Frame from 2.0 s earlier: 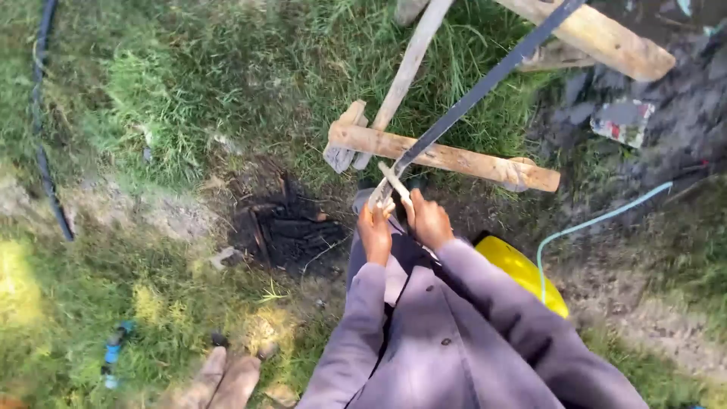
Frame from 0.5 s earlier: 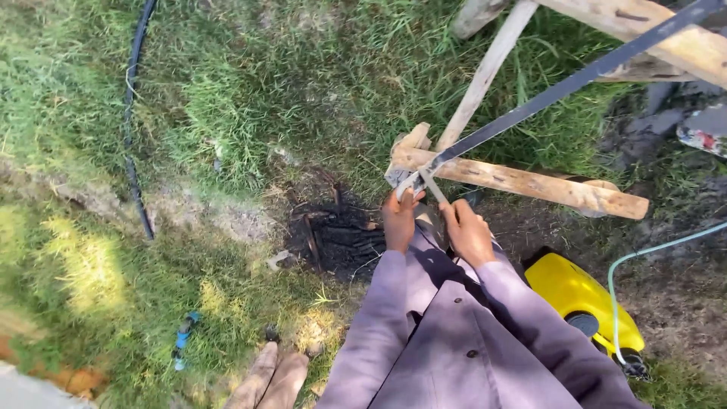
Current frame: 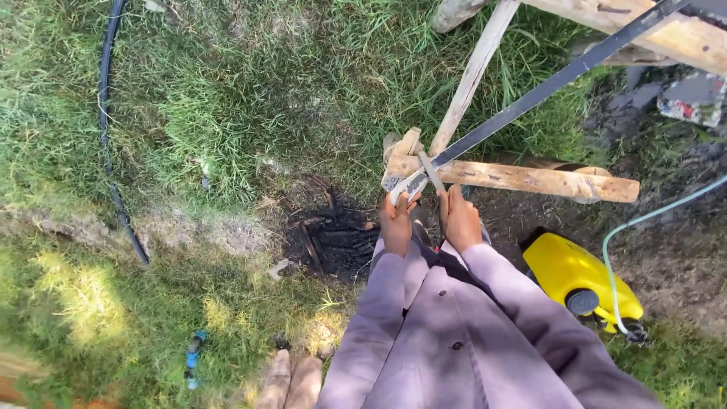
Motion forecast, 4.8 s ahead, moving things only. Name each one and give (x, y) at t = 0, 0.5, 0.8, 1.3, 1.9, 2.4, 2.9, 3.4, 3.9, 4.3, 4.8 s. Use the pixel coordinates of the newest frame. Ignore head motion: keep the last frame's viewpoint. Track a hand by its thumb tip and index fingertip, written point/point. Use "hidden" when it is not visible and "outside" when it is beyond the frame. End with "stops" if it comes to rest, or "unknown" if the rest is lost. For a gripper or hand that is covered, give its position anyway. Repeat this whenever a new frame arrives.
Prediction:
long slasher blade with wooden handle: (574, 70) (579, 62) (588, 63) (575, 60) (560, 68) (556, 71) (572, 58) (560, 66) (560, 68) (554, 67) (543, 71)
flat metal hand file: (435, 180) (431, 186) (428, 193) (430, 182) (427, 178) (430, 177) (433, 190) (428, 165) (433, 170) (428, 163) (423, 183)
left hand: (394, 206)/(393, 200) (407, 194)/(407, 187) (409, 195)/(408, 186) (411, 198)/(412, 187) (414, 197)/(415, 188) (412, 200)/(415, 192) (415, 196)/(415, 190) stops
right hand: (439, 192)/(449, 203) (434, 196)/(443, 197) (435, 203)/(441, 207) (433, 194)/(439, 196) (434, 192)/(441, 196) (433, 190)/(442, 199) (438, 208)/(445, 209) (434, 181)/(440, 189) (441, 185)/(446, 196) (432, 176)/(439, 186) (429, 198)/(436, 207)

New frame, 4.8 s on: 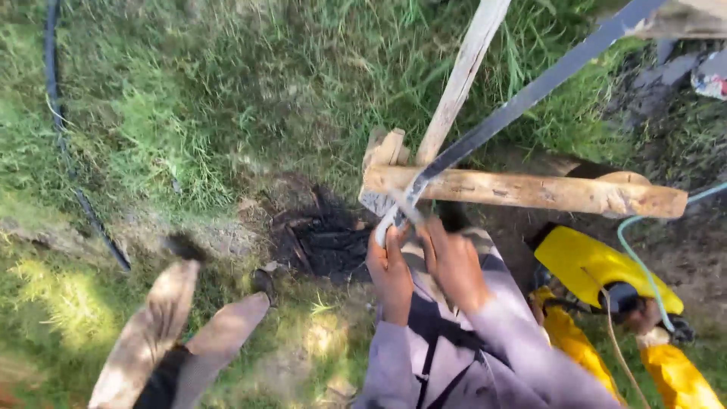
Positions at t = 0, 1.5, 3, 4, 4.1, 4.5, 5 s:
long slasher blade with wooden handle: (579, 57) (628, 37) (654, 44) (627, 66) (617, 56) (607, 64) (590, 56)
flat metal hand file: (410, 211) (412, 228) (415, 210) (409, 227) (411, 238) (414, 218) (409, 228)
left hand: (393, 230)/(399, 215) (390, 233)/(393, 220) (392, 241)/(392, 224) (384, 246)/(385, 227) (383, 242)/(383, 223) (387, 241)/(389, 220) (388, 235)/(387, 219)
right hand: (418, 232)/(428, 241) (423, 253)/(434, 261) (421, 226)/(426, 206) (413, 243)/(423, 240) (422, 257)/(431, 261) (417, 234)/(427, 232) (417, 256)/(428, 237)

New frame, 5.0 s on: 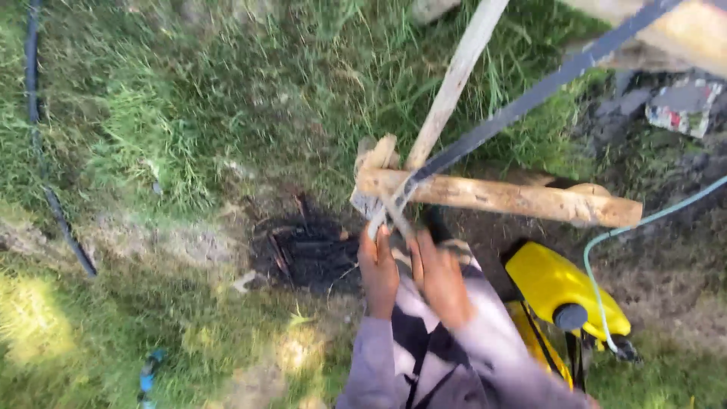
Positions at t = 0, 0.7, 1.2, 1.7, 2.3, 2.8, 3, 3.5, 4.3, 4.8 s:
long slasher blade with wooden handle: (562, 75) (566, 70) (566, 75) (569, 74) (585, 71) (573, 77) (567, 82) (580, 76) (590, 67) (590, 69)
flat metal hand file: (401, 224) (406, 216) (405, 193) (414, 216) (413, 220) (411, 200) (408, 201) (409, 221) (422, 214) (408, 197)
left hand: (382, 228)/(381, 214) (381, 222)/(382, 209) (393, 233)/(394, 215) (387, 228)/(388, 213) (390, 225)/(391, 206) (393, 228)/(385, 211) (399, 225)/(390, 208) (403, 227)/(391, 212) (392, 228)/(391, 213) (390, 237)/(391, 222)
right hand: (408, 249)/(418, 233) (413, 240)/(418, 238) (410, 210)/(416, 216) (421, 233)/(428, 243) (421, 242)/(423, 243) (419, 222)/(422, 231) (413, 222)/(418, 213) (418, 245)/(420, 238) (437, 211)/(434, 256) (412, 215)/(416, 199)

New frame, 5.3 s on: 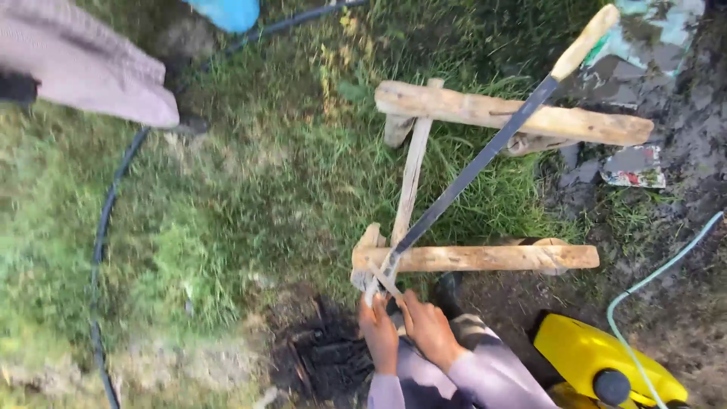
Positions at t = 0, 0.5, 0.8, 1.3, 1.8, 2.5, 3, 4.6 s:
long slasher blade with wooden handle: (494, 148) (497, 149) (498, 152) (496, 154) (498, 153) (480, 163) (479, 153) outside
flat metal hand file: (391, 287) (389, 266) (388, 283) (392, 286) (400, 289) (386, 301) (385, 288) (646, 340)
right hand: (400, 307)/(406, 302) (396, 280)/(401, 277) (398, 301)/(405, 297) (403, 298)/(409, 299) (405, 297)/(416, 314) (392, 309)/(404, 320) (390, 299)/(402, 307) (649, 358)/(649, 385)

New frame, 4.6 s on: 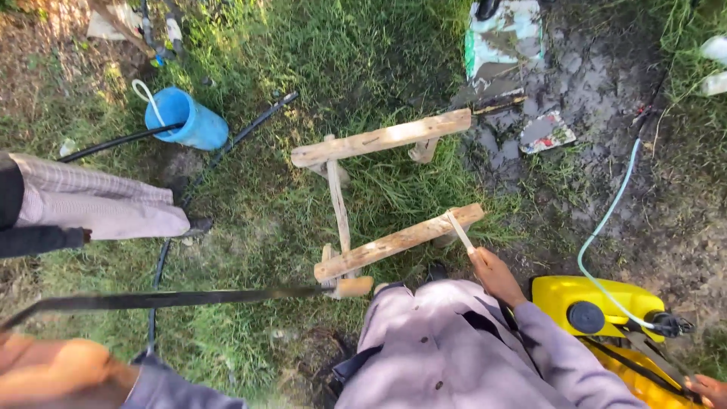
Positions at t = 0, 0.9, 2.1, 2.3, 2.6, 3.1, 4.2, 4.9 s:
long slasher blade with wooden handle: (199, 298) hidden (362, 201) (352, 208) (346, 219) (335, 219) (322, 234) (324, 228)
flat metal hand file: (466, 241) (484, 221) (476, 275) (456, 286) (438, 301) (419, 303) (414, 300) (418, 297)
left hand: (3, 370)/(11, 352) (485, 249)/(488, 248) (453, 287)/(457, 286) (435, 298)/(440, 299) (416, 310)/(416, 309) (390, 321)/(398, 309) (371, 339)/(395, 314) (375, 320)/(390, 315)
right hand: (471, 251)/(479, 268) (472, 231)/(487, 244) (456, 279)/(461, 285) (437, 286)/(439, 294) (424, 303)/(423, 306) (401, 303)/(400, 315) (399, 304)/(400, 313) (400, 304)/(400, 305)

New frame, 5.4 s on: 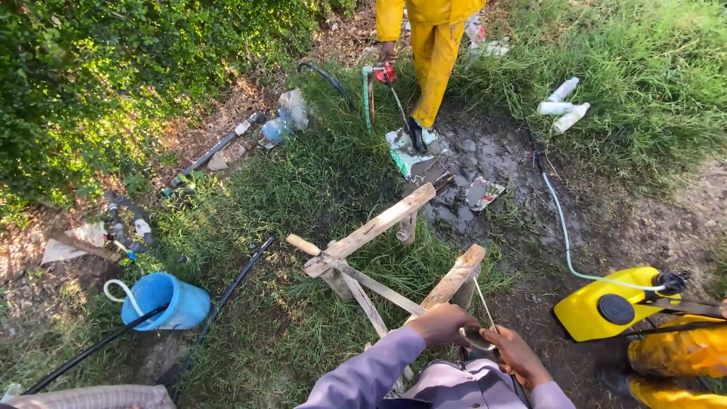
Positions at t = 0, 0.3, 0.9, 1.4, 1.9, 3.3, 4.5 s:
long slasher blade with wooden handle: (383, 291) (385, 292) (388, 290) (390, 287) (389, 315) (403, 314) (487, 222)
flat metal hand file: (488, 316) (488, 315) (489, 317) (491, 320) (521, 329) (499, 226) (494, 210)
left hand: (470, 345)/(476, 338) (468, 345)/(473, 337) (466, 348)/(476, 334) (455, 342)/(442, 329) (471, 343)/(446, 342) (469, 264)/(460, 269) (485, 225)/(481, 234)
right hand: (483, 328)/(496, 326) (481, 327)/(484, 328) (483, 329)/(480, 335) (483, 331)/(479, 334) (510, 340)/(514, 348) (484, 226)/(496, 239) (483, 215)/(496, 221)

